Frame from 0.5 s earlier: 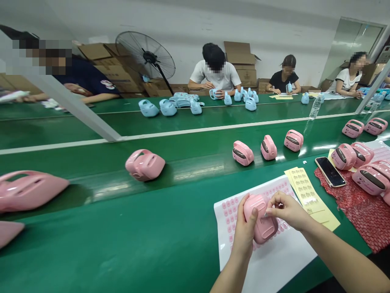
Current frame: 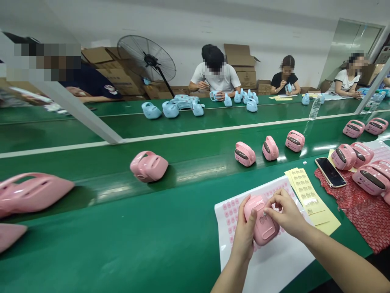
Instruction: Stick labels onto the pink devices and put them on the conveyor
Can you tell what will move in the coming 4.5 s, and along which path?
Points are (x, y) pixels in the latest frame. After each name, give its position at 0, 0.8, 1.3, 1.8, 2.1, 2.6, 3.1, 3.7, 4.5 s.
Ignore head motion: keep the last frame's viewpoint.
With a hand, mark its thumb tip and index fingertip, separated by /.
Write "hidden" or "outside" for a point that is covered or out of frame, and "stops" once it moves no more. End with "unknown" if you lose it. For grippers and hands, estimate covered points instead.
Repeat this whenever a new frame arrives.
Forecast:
pink device with handle: (261, 220) (260, 224) (255, 225) (254, 228) (252, 228) (233, 229) (182, 253) (170, 251) (177, 252)
left hand: (252, 206)/(250, 196) (267, 222)/(250, 198) (265, 225)/(247, 200) (263, 229)/(245, 202) (262, 228)/(242, 204) (232, 222)/(228, 204) (152, 253)/(165, 233) (139, 263)/(168, 234) (142, 265)/(171, 235)
right hand: (263, 209)/(265, 210) (272, 214)/(275, 218) (269, 220)/(263, 217) (273, 226)/(267, 230) (267, 225)/(265, 226) (292, 215)/(293, 210) (270, 209)/(266, 202) (205, 220)/(203, 224) (188, 242)/(191, 240)

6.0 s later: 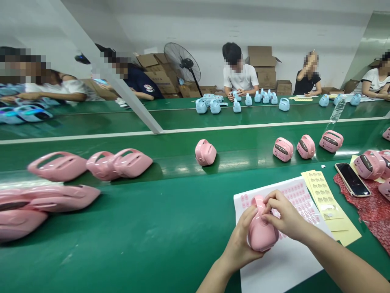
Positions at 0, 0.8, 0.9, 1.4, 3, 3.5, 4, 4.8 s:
pink device with handle: (262, 225) (262, 230) (261, 231) (257, 235) (247, 143) (264, 148) stops
pink device with handle: (306, 146) (306, 146) (306, 146) (306, 146) (306, 146) (294, 180) (276, 229) (251, 223)
left hand: (264, 245)/(256, 210) (263, 252)/(254, 214) (262, 253)/(254, 214) (257, 257)/(250, 218) unknown
right hand: (263, 218)/(265, 219) (263, 220)/(266, 223) (261, 221)/(264, 225) (258, 223)/(259, 229) (256, 141)/(260, 138) unknown

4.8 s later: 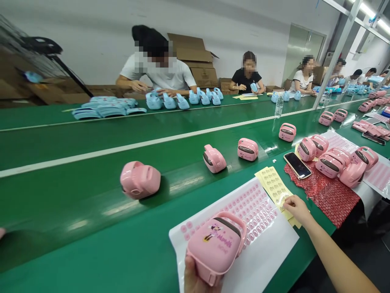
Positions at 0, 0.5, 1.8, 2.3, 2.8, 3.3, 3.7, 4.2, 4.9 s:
pink device with handle: (216, 244) (226, 236) (226, 239) (226, 240) (189, 261) outside outside stops
left hand: (188, 250)/(195, 231) (202, 232)/(204, 220) (206, 239)/(203, 225) (212, 237)/(200, 228) (158, 277)/(167, 250) outside outside unknown
right hand: (283, 204)/(285, 207) (243, 221)/(248, 224) (234, 238)/(233, 242) (244, 231)/(242, 237) (287, 197)/(289, 203) (231, 206)/(229, 207) (176, 235)/(172, 242) (280, 197)/(280, 203) (214, 224)/(209, 216)

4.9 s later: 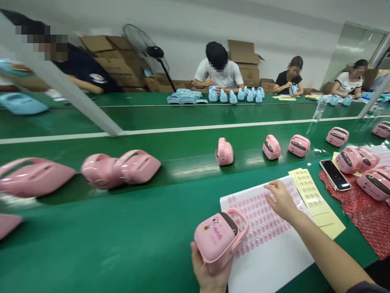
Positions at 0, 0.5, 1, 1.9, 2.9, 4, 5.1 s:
pink device with handle: (219, 238) (208, 243) (214, 239) (205, 243) (219, 250) (219, 259) (206, 282)
left hand: (194, 243)/(203, 225) (191, 247)/(203, 227) (202, 237)/(214, 218) (196, 240)/(209, 223) (235, 270)/(217, 228) (230, 284)/(212, 239) outside/(201, 255)
right hand: (267, 193)/(263, 187) (237, 201)/(237, 205) (231, 229)/(231, 234) (227, 222)/(230, 209) (227, 235)/(229, 238) (230, 251)/(220, 236) (221, 257)/(225, 220)

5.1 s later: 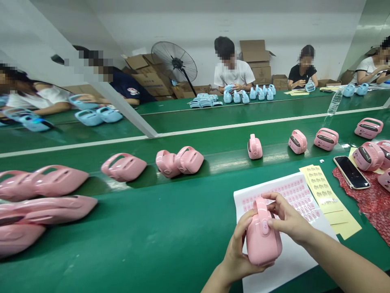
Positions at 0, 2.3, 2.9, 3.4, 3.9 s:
pink device with handle: (263, 234) (282, 138) stops
pink device with handle: (255, 147) (258, 228) (252, 229) (247, 230) (257, 219)
left hand: (267, 265)/(250, 221) (248, 221)/(249, 200) unknown
right hand: (265, 225)/(261, 199) (284, 221)/(285, 224) (329, 205)/(325, 206) (327, 201)/(327, 206) (264, 217)/(268, 221)

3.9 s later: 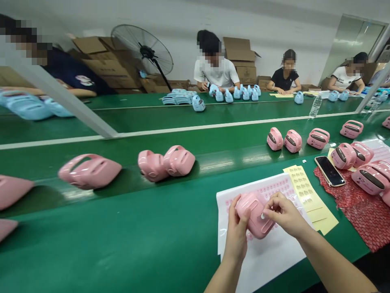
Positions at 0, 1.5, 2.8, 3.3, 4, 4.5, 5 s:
pink device with handle: (255, 214) (221, 243) (137, 254) (124, 255) stops
white sheet of pink labels: (265, 230) (265, 230) (240, 243) (241, 240) (238, 243) (239, 254) (241, 257)
left hand: (245, 205)/(241, 196) (201, 241)/(209, 224) (203, 244)/(186, 233) (252, 239)/(251, 204) (246, 222)/(243, 222) (230, 234)/(234, 221) (229, 232)/(228, 227)
right hand: (261, 211)/(265, 215) (300, 193)/(301, 188) (282, 191)/(271, 204) unknown

